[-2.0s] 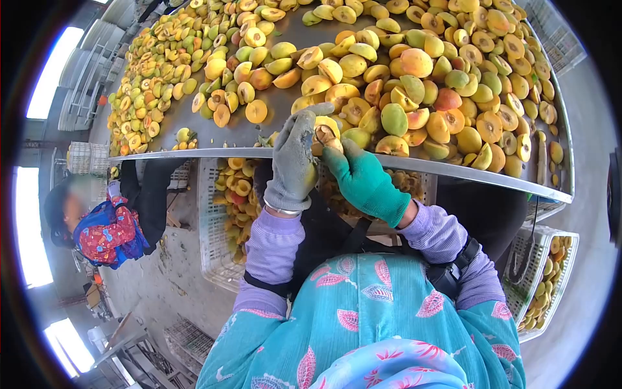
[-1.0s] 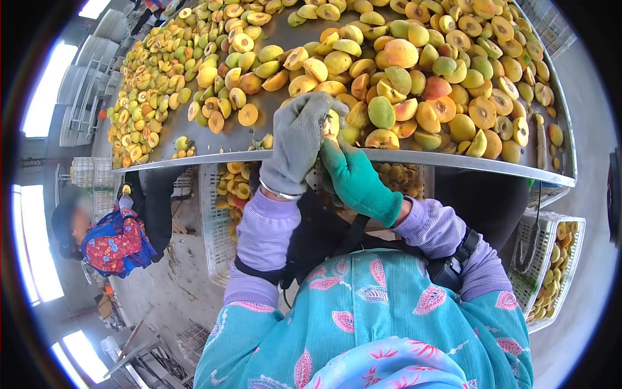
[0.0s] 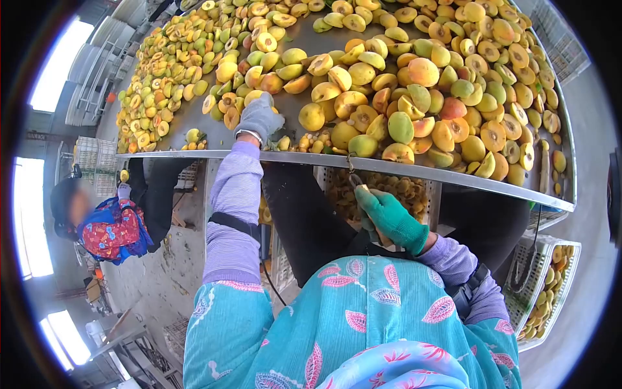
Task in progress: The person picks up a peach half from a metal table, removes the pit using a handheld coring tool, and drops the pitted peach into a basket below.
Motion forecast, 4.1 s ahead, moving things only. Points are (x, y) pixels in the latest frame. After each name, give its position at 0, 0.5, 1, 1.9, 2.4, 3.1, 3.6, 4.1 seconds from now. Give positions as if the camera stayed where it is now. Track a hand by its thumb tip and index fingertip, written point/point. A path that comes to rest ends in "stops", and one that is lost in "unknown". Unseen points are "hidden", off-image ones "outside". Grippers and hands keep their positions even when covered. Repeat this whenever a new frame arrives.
wooden-handled coring tool: (368, 206) (378, 198) (364, 157) (365, 185) (360, 195) (373, 218) (352, 146) (353, 149)
yellow-green peach half: (255, 99) (266, 106) stops
yellow peach half: (312, 117) (317, 113) (345, 142) (367, 127) (341, 155) hidden hidden hidden
yellow peach half: (326, 91) (326, 91) (326, 91) (326, 91) (326, 91) (326, 91) (338, 129) (347, 134)
left hand: (281, 118)/(270, 105) (328, 117)/(304, 101) (361, 136)/(356, 118) (376, 107)/(385, 124) (353, 141)/(358, 151) (258, 151)/(250, 141) (340, 130)/(343, 112) (340, 119)/(345, 118)
right hand: (361, 186)/(360, 209) (368, 173)/(361, 189) (357, 156)/(359, 160) (364, 137)/(351, 171) (356, 162)/(349, 193) (367, 189)/(364, 215) (343, 148)/(354, 154) (346, 151)/(340, 160)

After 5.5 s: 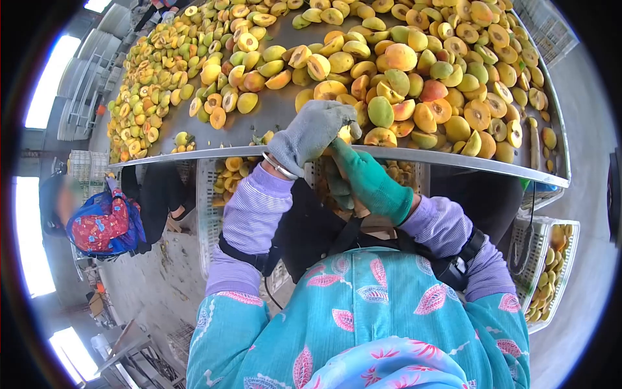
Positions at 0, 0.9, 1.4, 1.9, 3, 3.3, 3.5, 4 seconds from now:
wooden-handled coring tool: (345, 175) (341, 177) (356, 200) (344, 136) (345, 140) (349, 139) (350, 137) (339, 140)
yellow peach half: (305, 98) (305, 98) (305, 98) (305, 113) (328, 126) (341, 122) (344, 122) (347, 120)
left hand: (345, 127)/(351, 123) (332, 108)/(349, 116) (249, 141)/(244, 137) (305, 117)/(306, 94) (334, 123)/(333, 109) (345, 122)/(334, 101) (340, 114)/(334, 97) (349, 113)/(349, 103)
right hand: (336, 139)/(331, 173) (336, 140)/(324, 170) (342, 172)/(343, 200) (340, 135)/(342, 148) (338, 143)/(344, 153) (342, 141)/(344, 153) (345, 138)/(340, 152) (341, 137)/(333, 159)

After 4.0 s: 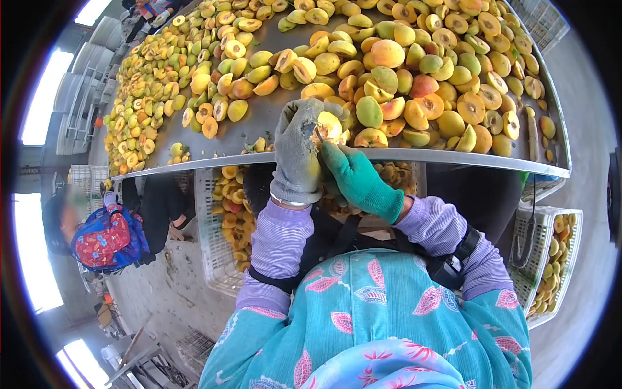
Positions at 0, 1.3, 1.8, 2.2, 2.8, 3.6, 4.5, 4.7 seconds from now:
wooden-handled coring tool: (326, 146) (307, 210) (349, 148) (324, 138) (320, 158) (296, 209) (346, 200) (349, 187)
yellow peach half: (328, 127) (220, 191) hidden hidden hidden hidden hidden hidden
yellow-orange peach half: (317, 92) (317, 92) (309, 90) (306, 126) (319, 129) (275, 161) hidden hidden
left hand: (331, 118)/(332, 108) (220, 176)/(222, 170) (317, 92)/(307, 84) (303, 115)/(309, 108) (307, 107)/(320, 109) (261, 140)/(279, 137) (227, 158)/(226, 155) (303, 126)/(296, 113)
right hand: (326, 143)/(320, 165) (297, 180)/(304, 213) (340, 137)/(341, 160) (314, 141)/(325, 147) (318, 143)/(311, 166) (284, 172)/(286, 208) (333, 170)/(332, 200) (345, 152)/(333, 180)

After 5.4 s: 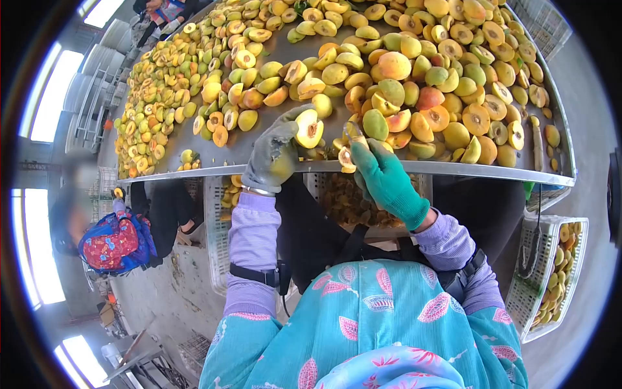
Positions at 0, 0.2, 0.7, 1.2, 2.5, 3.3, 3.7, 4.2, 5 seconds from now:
wooden-handled coring tool: (358, 144) (337, 153) (330, 161) (337, 164) (360, 213) (342, 155) (335, 159) (338, 167) (351, 156)
yellow peach half: (308, 128) (317, 145) (323, 145) (336, 146) hidden hidden hidden hidden hidden
yellow-orange peach half: (322, 105) (322, 105) (322, 105) (322, 105) (322, 105) (326, 143) (326, 143) (334, 132) (340, 141)
left hand: (303, 128)/(315, 115) (322, 144)/(322, 128) (307, 127)/(320, 125) (325, 114)/(331, 124) (232, 180)/(224, 184) (335, 134)/(333, 126) (310, 118)/(331, 126) (323, 111)/(337, 114) (351, 143)/(347, 123)
right hand: (352, 145)/(351, 162) (331, 159)/(338, 163) (323, 171)/(329, 161) (327, 167)/(321, 171) (348, 185)/(349, 211) (334, 160)/(339, 166) (326, 162)/(328, 171) (331, 140)/(331, 162) (344, 160)/(348, 167)

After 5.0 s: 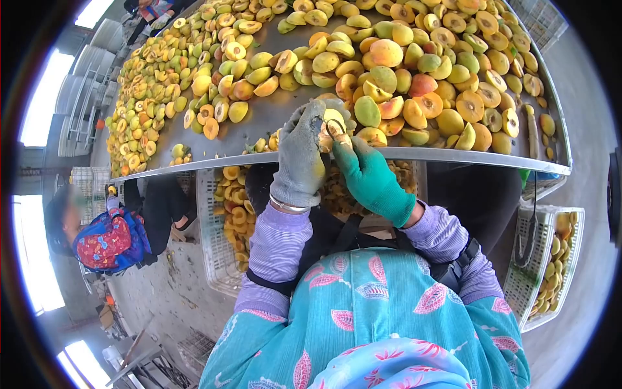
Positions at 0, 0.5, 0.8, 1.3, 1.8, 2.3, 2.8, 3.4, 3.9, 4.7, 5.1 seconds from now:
wooden-handled coring tool: (343, 142) (339, 180) (341, 173) (357, 183) (327, 135) (334, 143) (337, 147) (333, 152) (339, 141) (346, 130) (348, 126)
yellow peach half: hidden hidden hidden (334, 101) (326, 123) (321, 133) (326, 134) (328, 135) (336, 128) (342, 117) (338, 114)
left hand: (342, 129)/(338, 108) (335, 103)/(348, 117) (307, 103)/(331, 108) (332, 112)/(323, 91) (320, 118)/(325, 103) (322, 121)/(327, 110) (301, 106)/(337, 117) (319, 107)/(338, 125) (331, 106)/(341, 120) (332, 93)/(349, 101) (319, 93)/(337, 96)
right hand: (335, 146)/(340, 154) (329, 143)/(311, 166) (338, 137)/(337, 169) (350, 146)/(342, 169) (322, 136)/(323, 156) (325, 145)/(332, 158) (331, 148)/(329, 153) (329, 147)/(322, 167) (334, 143)/(333, 159) (341, 134)/(343, 130) (341, 129)/(341, 125)

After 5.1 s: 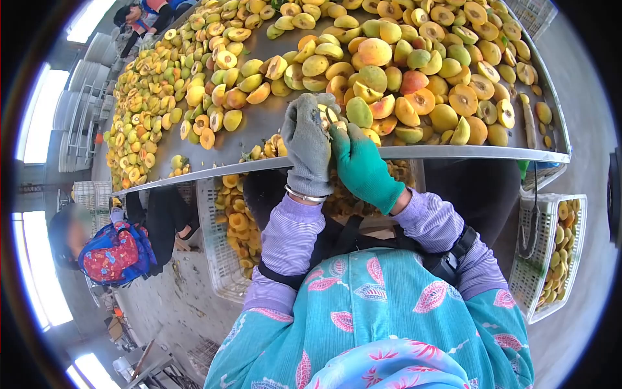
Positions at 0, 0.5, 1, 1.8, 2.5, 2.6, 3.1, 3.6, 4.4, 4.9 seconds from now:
wooden-handled coring tool: (339, 129) (335, 135) (341, 158) (328, 178) (323, 211) (318, 198) (367, 193) (330, 154) (326, 155) (326, 163)
yellow peach half: (328, 118) (329, 119) (336, 103) (311, 130) (298, 147) (296, 150) hidden hidden hidden hidden
yellow-green peach half: hidden hidden hidden hidden hidden hidden (337, 127) (304, 145) (315, 141) (323, 139)
left hand: (307, 99)/(325, 100) (308, 96)/(325, 100) (330, 82)/(344, 92) (306, 107)/(319, 118) (320, 153)/(324, 163) (281, 130)/(302, 134) (337, 138)/(323, 126) (313, 135)/(310, 127) (281, 119)/(315, 119) (308, 108)/(331, 122)
right hand: (332, 132)/(332, 128) (329, 140)/(333, 130) (324, 140)/(323, 130) (316, 135)/(309, 168) (310, 173)/(308, 209) (309, 157)/(310, 195) (355, 160)/(350, 181) (323, 159)/(334, 163) (317, 157)/(321, 160) (321, 160)/(319, 172)

